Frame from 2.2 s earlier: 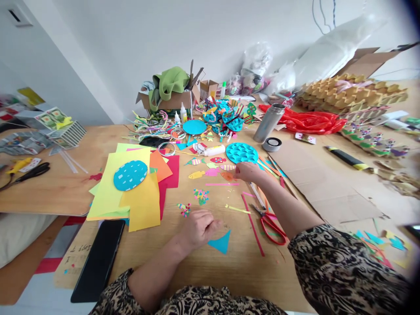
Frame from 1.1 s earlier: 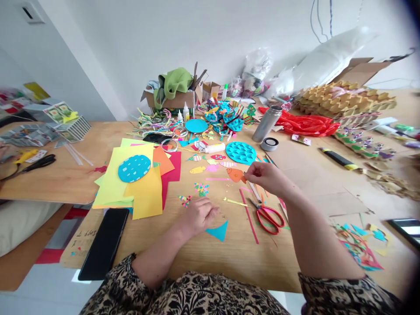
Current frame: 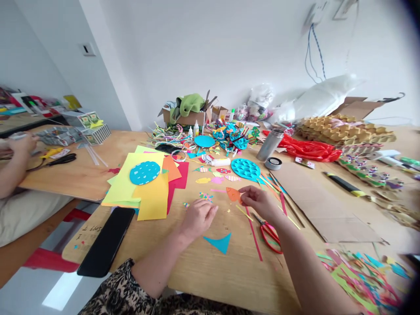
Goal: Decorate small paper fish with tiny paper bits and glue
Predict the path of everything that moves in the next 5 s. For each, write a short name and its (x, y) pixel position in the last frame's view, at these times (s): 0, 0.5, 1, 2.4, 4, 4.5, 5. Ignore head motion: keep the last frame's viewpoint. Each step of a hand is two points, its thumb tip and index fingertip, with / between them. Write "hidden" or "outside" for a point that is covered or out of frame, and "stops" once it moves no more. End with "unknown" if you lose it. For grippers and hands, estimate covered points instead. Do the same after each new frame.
orange paper fish: (234, 194) (218, 213) stops
long thin wooden stick: hidden (299, 253) (299, 253) hidden (305, 265) (328, 224) (379, 229)
left hand: (215, 206)/(215, 213) (206, 196)/(207, 206) (211, 201)/(210, 211) (217, 229)/(213, 228) (214, 231)/(218, 222) stops
right hand: (240, 199)/(238, 195) (229, 211)/(222, 214) (237, 196)/(232, 196) (284, 186)/(283, 183) (291, 228)/(295, 235) (345, 209)/(341, 210) (340, 183)/(336, 177)

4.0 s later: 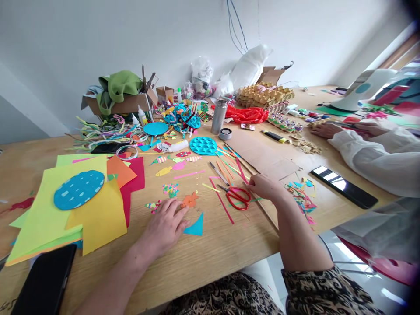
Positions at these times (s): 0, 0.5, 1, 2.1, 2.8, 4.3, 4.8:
long thin wooden stick: (264, 213) (272, 173) (305, 163) (200, 172) (199, 176) (200, 176) (203, 173)
right hand: (250, 185)/(253, 190) (280, 156)/(277, 158) (273, 135)/(270, 131) (192, 188)/(195, 198) (189, 192)/(194, 202) (189, 191)/(193, 201) (191, 188)/(195, 200)

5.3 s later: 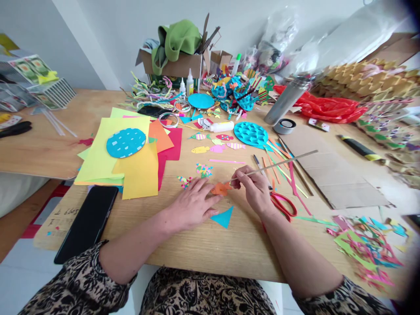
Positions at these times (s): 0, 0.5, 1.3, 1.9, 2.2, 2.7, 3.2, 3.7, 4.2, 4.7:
long thin wooden stick: (272, 166) (253, 165) (250, 165) (249, 163) (248, 164) (249, 164) (254, 165) (252, 165) (255, 165) (250, 166)
right hand: (237, 172)/(234, 182) (225, 175)/(225, 187) (225, 175)/(227, 189) (224, 174)/(230, 188) (224, 176)/(225, 186) (224, 177)/(224, 185) (227, 177)/(226, 185) (228, 178)/(227, 186) (231, 177)/(231, 184) (227, 178)/(228, 187)

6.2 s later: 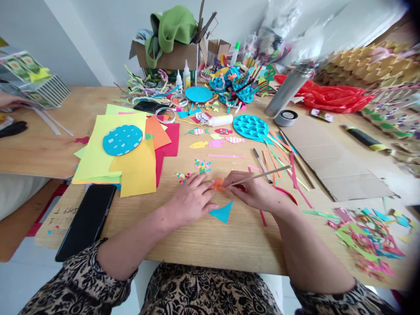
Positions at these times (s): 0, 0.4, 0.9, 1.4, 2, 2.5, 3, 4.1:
long thin wooden stick: (257, 176) (258, 177) (266, 165) (258, 168) (267, 164) (255, 172) (255, 172) (257, 168)
right hand: (228, 187)/(223, 189) (229, 187)/(222, 189) (230, 178)/(227, 181) (228, 182)/(225, 184) (231, 178)/(228, 180) (225, 182)/(221, 183) (225, 182)/(220, 183) (229, 183)/(225, 185)

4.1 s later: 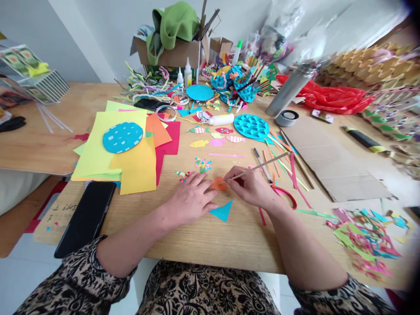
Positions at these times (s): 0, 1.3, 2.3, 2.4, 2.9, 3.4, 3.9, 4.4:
long thin wooden stick: (257, 167) (253, 168) (263, 161) (261, 163) (255, 165) stops
left hand: (217, 206)/(217, 195) (218, 206)/(217, 194) (219, 209)/(224, 190) stops

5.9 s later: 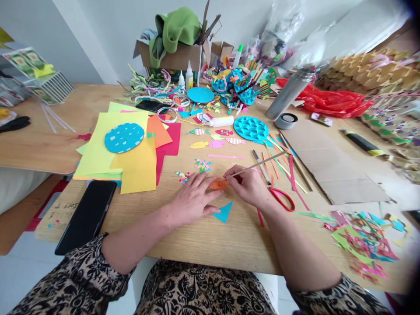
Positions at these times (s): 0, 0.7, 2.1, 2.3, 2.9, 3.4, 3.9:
long thin wooden stick: (255, 165) (254, 173) (267, 175) (264, 174) (262, 169) (267, 164) (258, 166)

